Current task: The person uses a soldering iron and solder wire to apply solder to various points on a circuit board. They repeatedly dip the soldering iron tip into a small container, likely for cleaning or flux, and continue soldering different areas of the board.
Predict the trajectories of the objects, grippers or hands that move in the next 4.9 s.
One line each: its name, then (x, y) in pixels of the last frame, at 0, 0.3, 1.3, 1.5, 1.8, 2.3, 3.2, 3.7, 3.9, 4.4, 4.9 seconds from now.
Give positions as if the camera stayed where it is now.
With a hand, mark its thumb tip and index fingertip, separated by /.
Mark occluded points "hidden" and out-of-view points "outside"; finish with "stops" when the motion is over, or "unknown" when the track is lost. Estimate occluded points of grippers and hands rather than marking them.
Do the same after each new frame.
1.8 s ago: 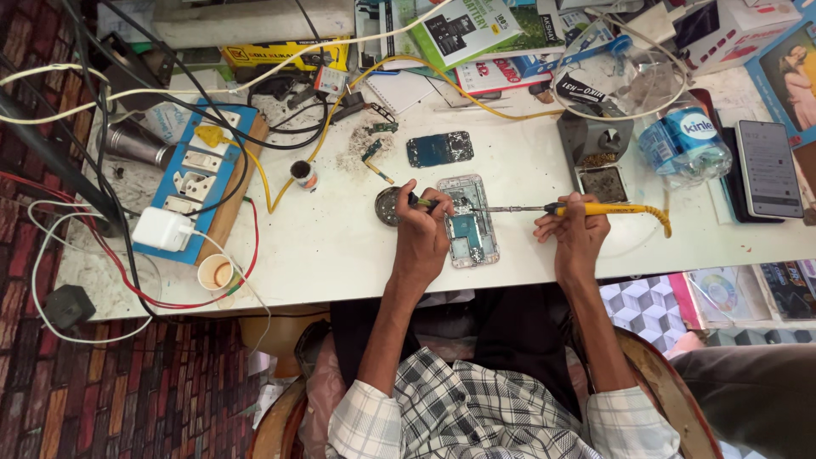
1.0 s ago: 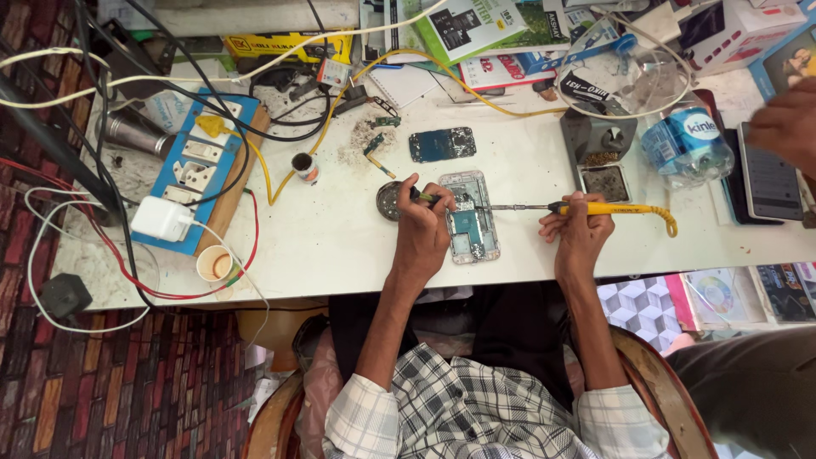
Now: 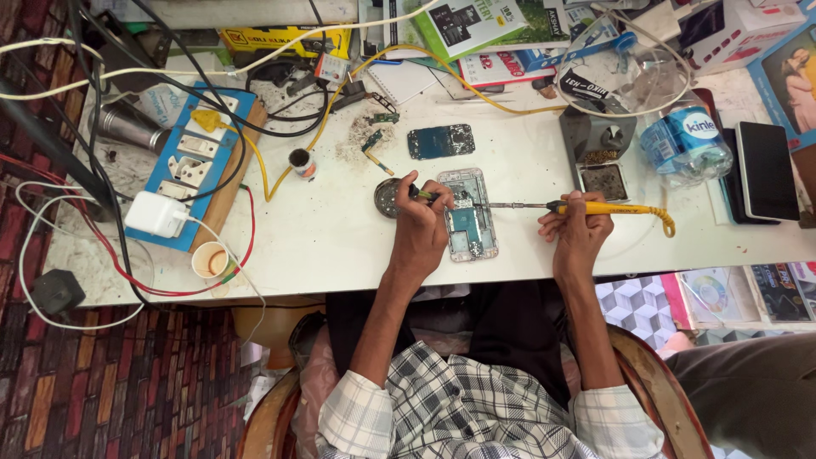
green and black screwdriver: (426, 195) (424, 194) (438, 190) (433, 185) (436, 181) (433, 188) (444, 212) (426, 207) (415, 191) (425, 185) (423, 181)
left hand: (438, 199)/(422, 177) (434, 202)/(421, 178) (447, 203)/(432, 166) (450, 191)/(437, 160) (452, 185)/(437, 157) (449, 192)/(426, 152) (457, 220)/(441, 183) (442, 210)/(420, 182) (432, 191)/(403, 162) (441, 188)/(420, 157) (439, 180)/(415, 152)

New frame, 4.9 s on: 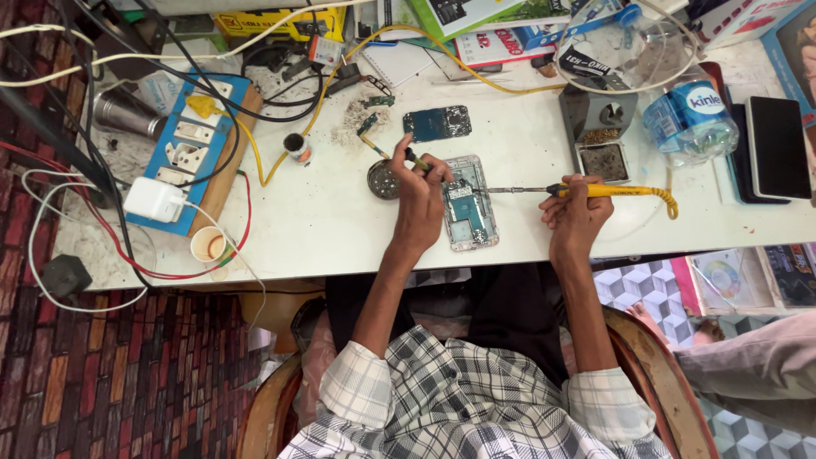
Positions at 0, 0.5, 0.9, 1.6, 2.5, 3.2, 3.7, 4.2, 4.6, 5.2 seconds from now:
left hand: (439, 164)/(415, 135) (439, 170)/(420, 137) (441, 171)/(421, 136) (431, 168)/(408, 142) (431, 169)/(414, 142) (434, 168)/(416, 142) (435, 169)/(413, 141) (429, 168)/(408, 141) (434, 173)/(410, 143) (432, 181)/(410, 147)

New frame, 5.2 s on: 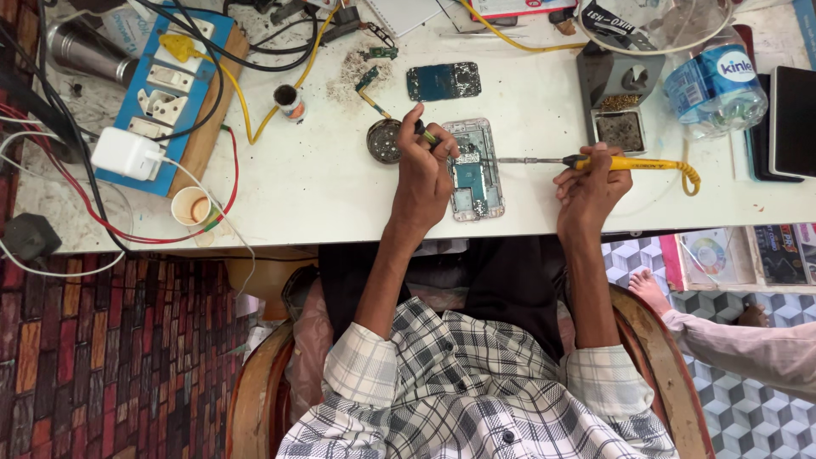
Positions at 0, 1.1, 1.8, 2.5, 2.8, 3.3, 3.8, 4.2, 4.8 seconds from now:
yellow soldering iron: (612, 163) (647, 148) (633, 171) (631, 175) (634, 175) (620, 164) (616, 161) stops
right hand: (604, 143)/(587, 157) (633, 134)/(626, 144) (630, 151)/(603, 159) (630, 159)/(608, 160) (628, 159)/(610, 165) (610, 148)/(589, 156) (607, 144)/(583, 156) stops

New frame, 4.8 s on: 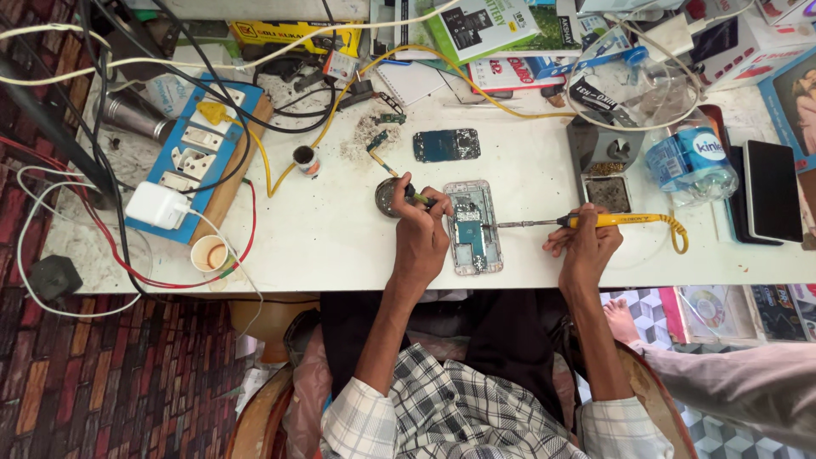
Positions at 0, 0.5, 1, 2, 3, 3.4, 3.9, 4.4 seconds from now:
green and black screwdriver: (422, 199) (421, 200) (423, 202) (428, 208) (435, 213) stops
left hand: (434, 210)/(412, 178) (435, 208)/(412, 179) (435, 210)/(413, 180) (439, 212)/(416, 188) (446, 211)/(425, 194) (453, 214)/(439, 203) (453, 211)/(435, 197) (444, 220)/(454, 220)
right hand: (587, 205)/(574, 216) (593, 205)/(574, 215) (584, 204)/(571, 216) (585, 203)/(570, 217) (582, 202)/(569, 216) (584, 205)/(574, 221) (593, 203)/(580, 217) (604, 206)/(583, 209)

